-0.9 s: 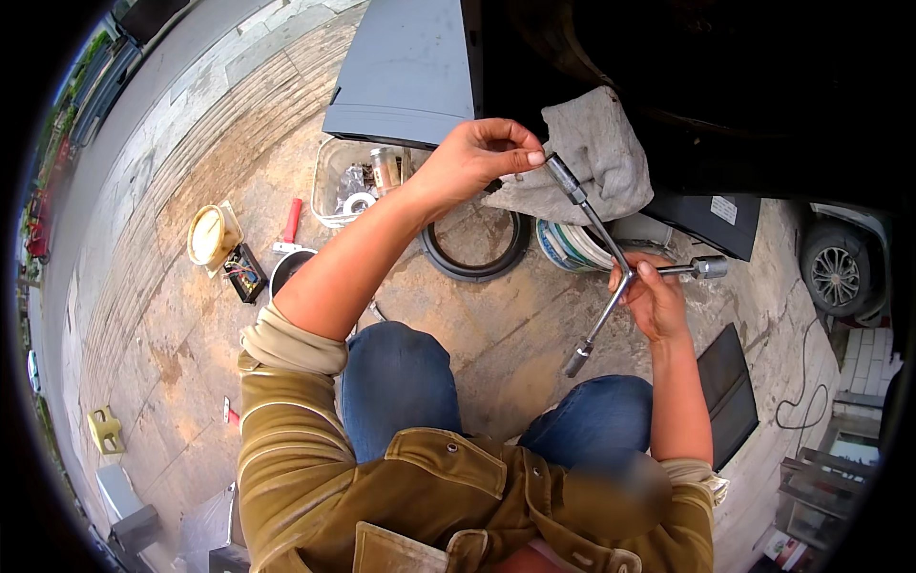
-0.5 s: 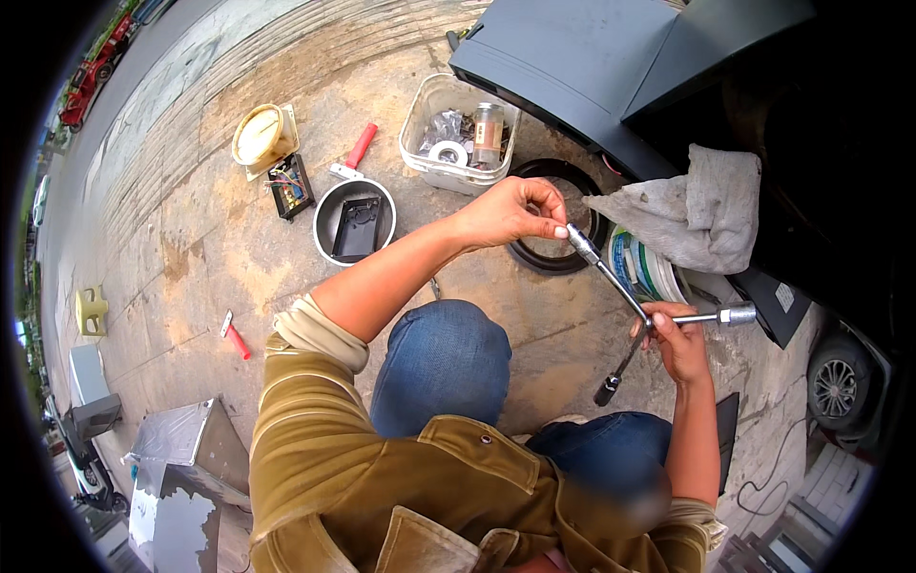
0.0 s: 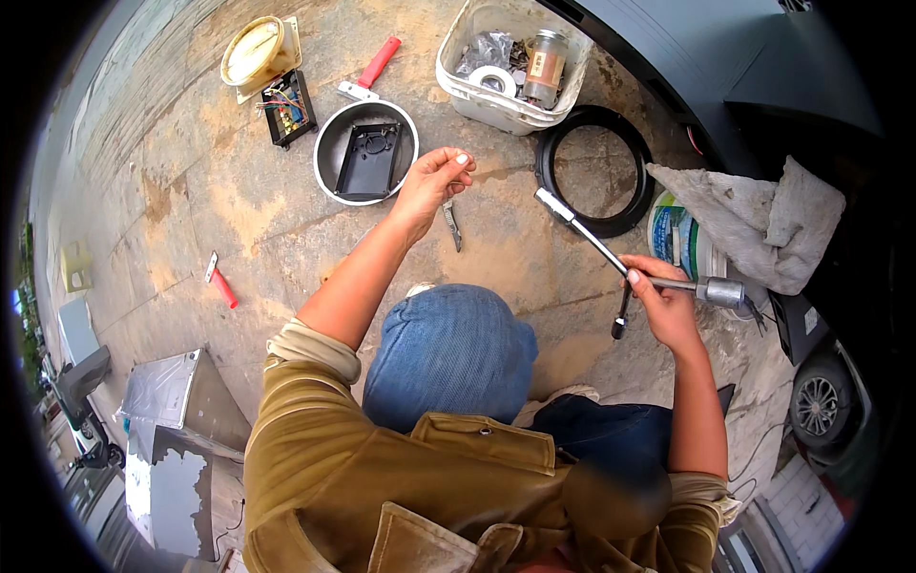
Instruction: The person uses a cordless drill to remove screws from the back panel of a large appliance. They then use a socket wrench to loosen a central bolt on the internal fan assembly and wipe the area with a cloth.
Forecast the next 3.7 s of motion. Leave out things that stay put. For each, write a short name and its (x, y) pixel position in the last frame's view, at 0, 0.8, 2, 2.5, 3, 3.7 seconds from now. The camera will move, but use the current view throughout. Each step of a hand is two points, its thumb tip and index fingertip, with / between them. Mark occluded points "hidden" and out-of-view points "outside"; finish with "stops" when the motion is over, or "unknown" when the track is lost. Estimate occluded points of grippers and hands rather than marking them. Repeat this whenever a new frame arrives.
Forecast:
Y-shaped metal socket wrench: (630, 275) (594, 279) (599, 279) (604, 286) (611, 290) (615, 291)
metal multi-tool pliers: (451, 219) (451, 219) (451, 219) (451, 219) (442, 204) (513, 239)
left hand: (466, 157)/(472, 164) (440, 222)/(442, 220) (375, 270)/(377, 263) (410, 253)/(412, 245) (418, 220)/(420, 195) (484, 237)/(509, 233)
right hand: (631, 274)/(624, 263) (582, 270)/(583, 280) (590, 272)/(594, 281) (599, 280)/(599, 291) (612, 278)/(606, 294) (613, 278)/(610, 291)

